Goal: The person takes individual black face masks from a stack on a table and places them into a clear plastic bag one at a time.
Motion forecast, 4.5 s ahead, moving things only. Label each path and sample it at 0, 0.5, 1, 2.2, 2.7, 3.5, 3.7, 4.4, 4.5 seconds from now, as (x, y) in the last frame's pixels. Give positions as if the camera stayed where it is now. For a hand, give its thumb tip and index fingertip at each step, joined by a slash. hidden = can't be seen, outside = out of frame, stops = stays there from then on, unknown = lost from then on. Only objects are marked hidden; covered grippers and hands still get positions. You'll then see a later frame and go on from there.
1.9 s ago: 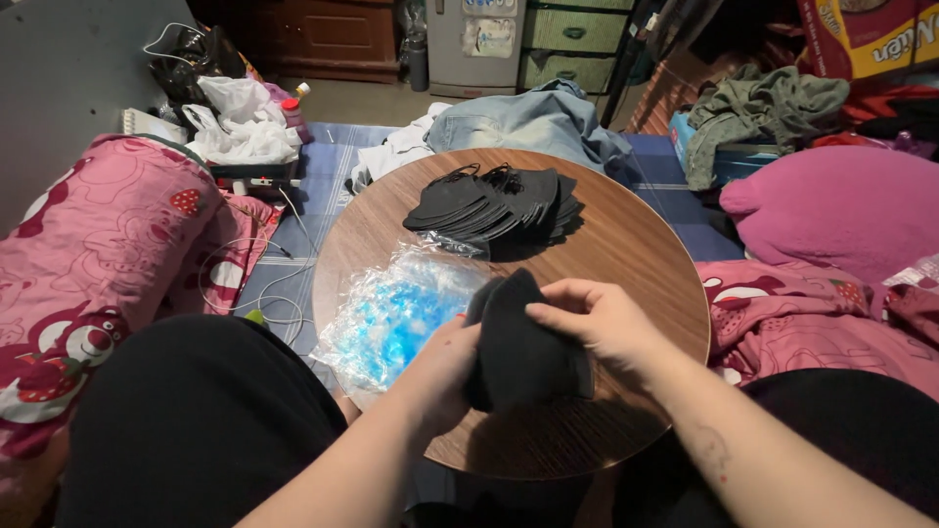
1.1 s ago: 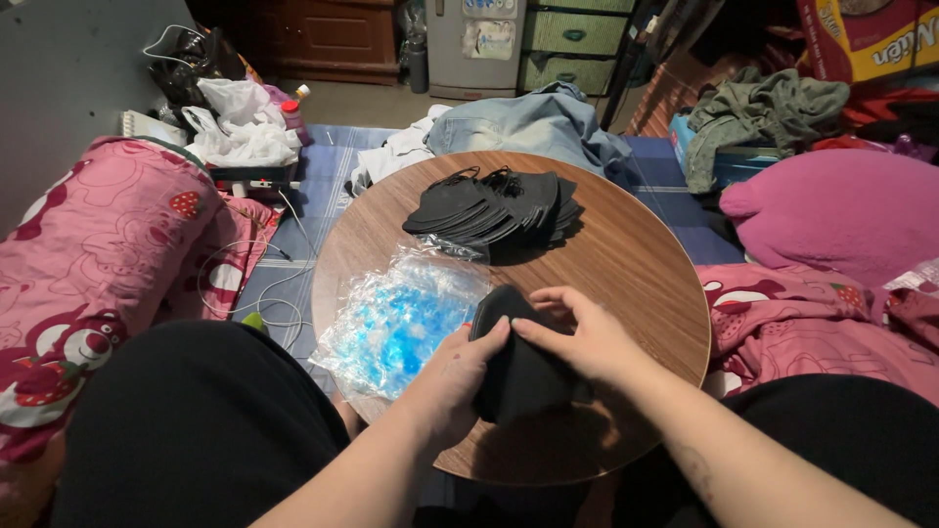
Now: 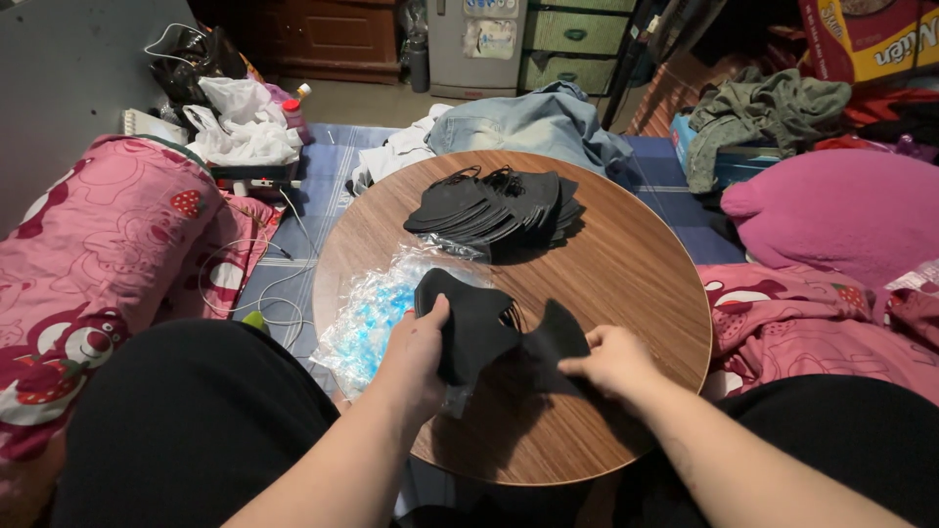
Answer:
small bunch of black face masks: (467, 326) (481, 334) (514, 364) (513, 356) (534, 352) (593, 365) (577, 366) (442, 292) (439, 293)
large stack of black face masks: (496, 210) (496, 210) (496, 210) (496, 210) (496, 210) (562, 173) (590, 192) (583, 319) (580, 322)
pile of clear plastic bags with blue print: (387, 323) (387, 323) (387, 323) (387, 323) (387, 323) (387, 323) (387, 323) (339, 345) (337, 345)
left hand: (451, 283)/(449, 305) (497, 300)/(495, 320) (522, 318)/(521, 334) (500, 319)/(499, 326) (520, 318)/(517, 324) (577, 329)/(575, 334) (564, 331)/(561, 335) (419, 265)/(419, 275) (415, 267)/(410, 282)
right hand: (556, 370)/(580, 358) (508, 333)/(503, 327) (521, 337)/(538, 324) (530, 284)/(540, 289) (542, 252)/(541, 197) (557, 203)/(566, 179) (575, 212)/(588, 190) (559, 351)/(567, 315) (556, 353)/(565, 321)

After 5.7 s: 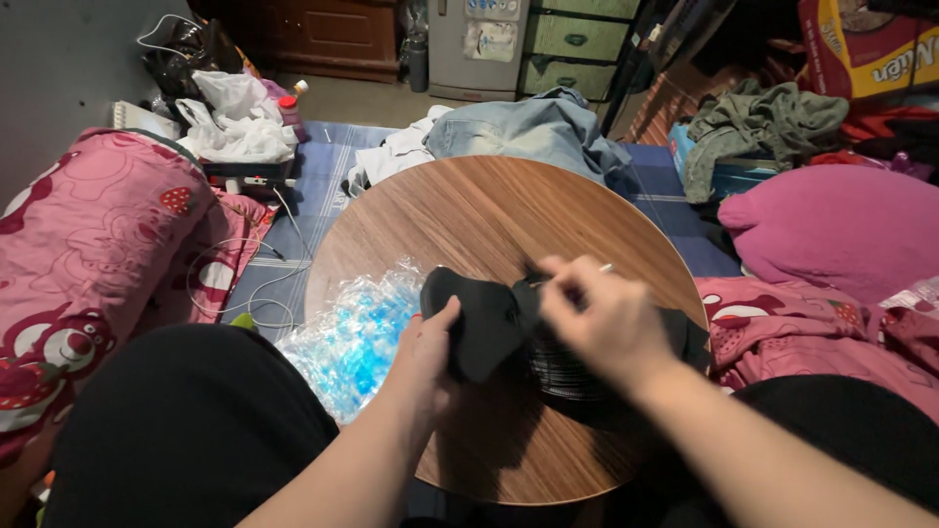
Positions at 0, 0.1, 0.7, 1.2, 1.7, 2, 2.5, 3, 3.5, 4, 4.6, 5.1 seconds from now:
small bunch of black face masks: (475, 323) (474, 325) (484, 324) (513, 350) (527, 364) (549, 337) (548, 344) (540, 343) (532, 368) (545, 380) (568, 398) (569, 395)
clear plastic bag: hidden hidden hidden hidden hidden (392, 339) (390, 336) (392, 304) (476, 325) (480, 345) (488, 356) (490, 352)
left hand: (456, 290)/(457, 309) (467, 286)/(470, 306) (446, 276)/(496, 309) (503, 309)/(511, 315) (520, 315)/(508, 336) (444, 355)/(410, 335) (403, 392)/(400, 369) (395, 266)/(391, 276) (447, 273)/(434, 268) (445, 277)/(442, 258) (429, 284)/(429, 282) (447, 266)/(425, 285)
right hand: (545, 289)/(553, 289) (516, 320)/(516, 305) (496, 373)/(481, 328) (519, 315)/(523, 283) (513, 321)/(512, 331) (547, 298)/(551, 308) (548, 309)/(552, 319) (538, 314)/(537, 306) (529, 323)/(533, 324) (539, 329)/(552, 332) (545, 352)/(555, 347) (549, 349)/(559, 347)

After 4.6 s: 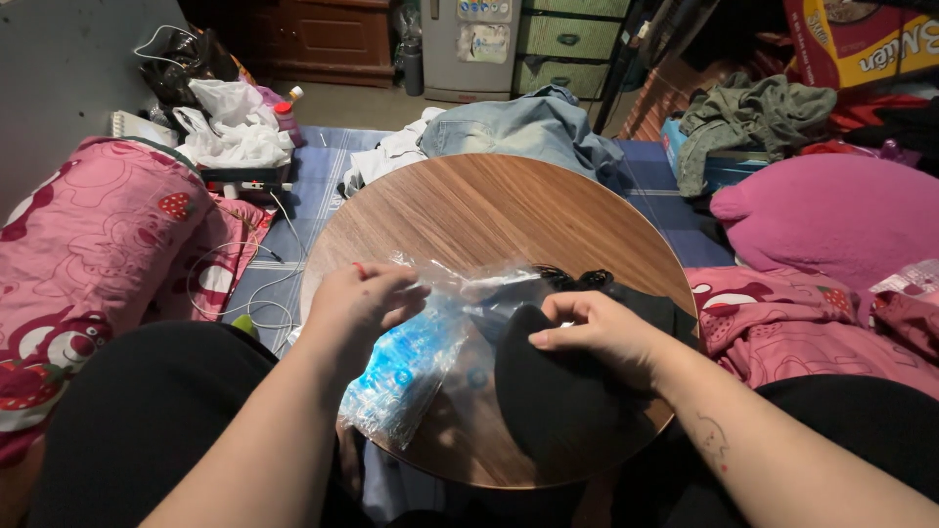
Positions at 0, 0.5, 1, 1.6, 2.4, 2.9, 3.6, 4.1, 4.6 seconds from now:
small bunch of black face masks: (558, 386) (559, 383) (554, 375) (526, 385) (541, 400) (546, 348) (537, 337) (482, 290) (444, 255)
clear plastic bag: (478, 346) (479, 342) (480, 334) (482, 341) (482, 319) (493, 315) (514, 328) (473, 290) (441, 264)
left hand: (419, 277)/(420, 276) (436, 258)/(416, 280) (427, 274)/(429, 286) (480, 291)/(465, 319) (502, 309)/(477, 336) (510, 312)/(486, 339) (514, 310)/(498, 337) (452, 256)/(471, 269) (386, 223)/(418, 222)
right hand: (534, 342)/(544, 337) (538, 338)/(548, 336) (536, 341)/(540, 332) (523, 344)/(500, 289) (530, 338)/(504, 311) (539, 297)/(526, 309) (539, 297)/(527, 319) (559, 259)/(536, 276) (527, 293)/(510, 293)

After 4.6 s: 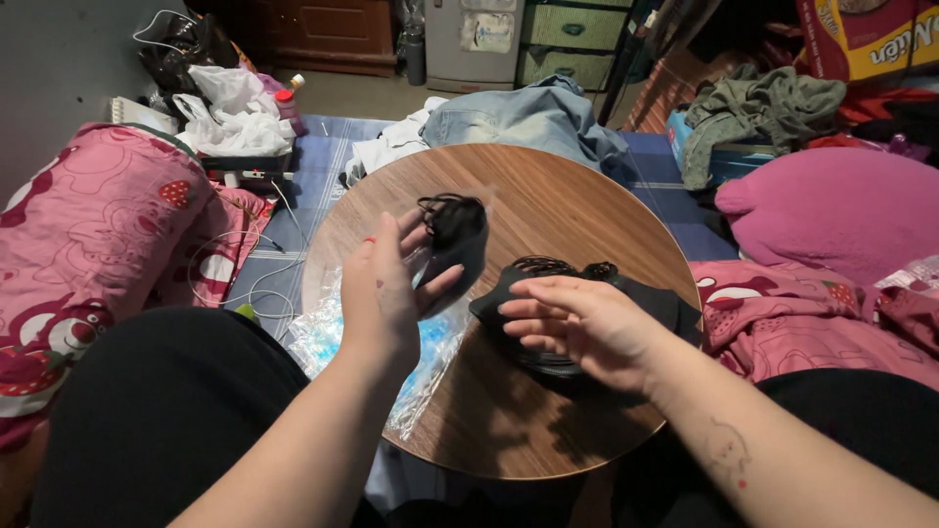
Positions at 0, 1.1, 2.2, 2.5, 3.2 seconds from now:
small bunch of black face masks: (449, 246) (519, 282) (519, 306) (500, 290) (530, 311)
clear plastic bag: (446, 255) (513, 282) (517, 299) (499, 284) (536, 295)
left hand: (390, 212)/(423, 212) (511, 261)/(515, 268) (486, 272)/(479, 281) (470, 250)/(473, 259) (535, 303)/(525, 307)
right hand: (532, 285)/(514, 285) (559, 235)/(532, 266) (575, 255)/(572, 262) (597, 235)/(575, 258) (546, 313)/(553, 284)

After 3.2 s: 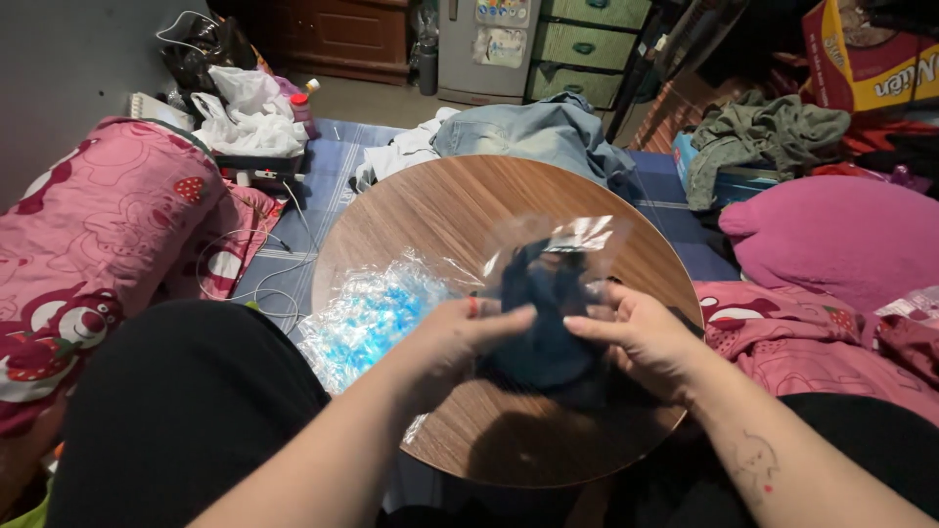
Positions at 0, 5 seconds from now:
left hand: (547, 312)/(535, 316) (440, 314)/(466, 326)

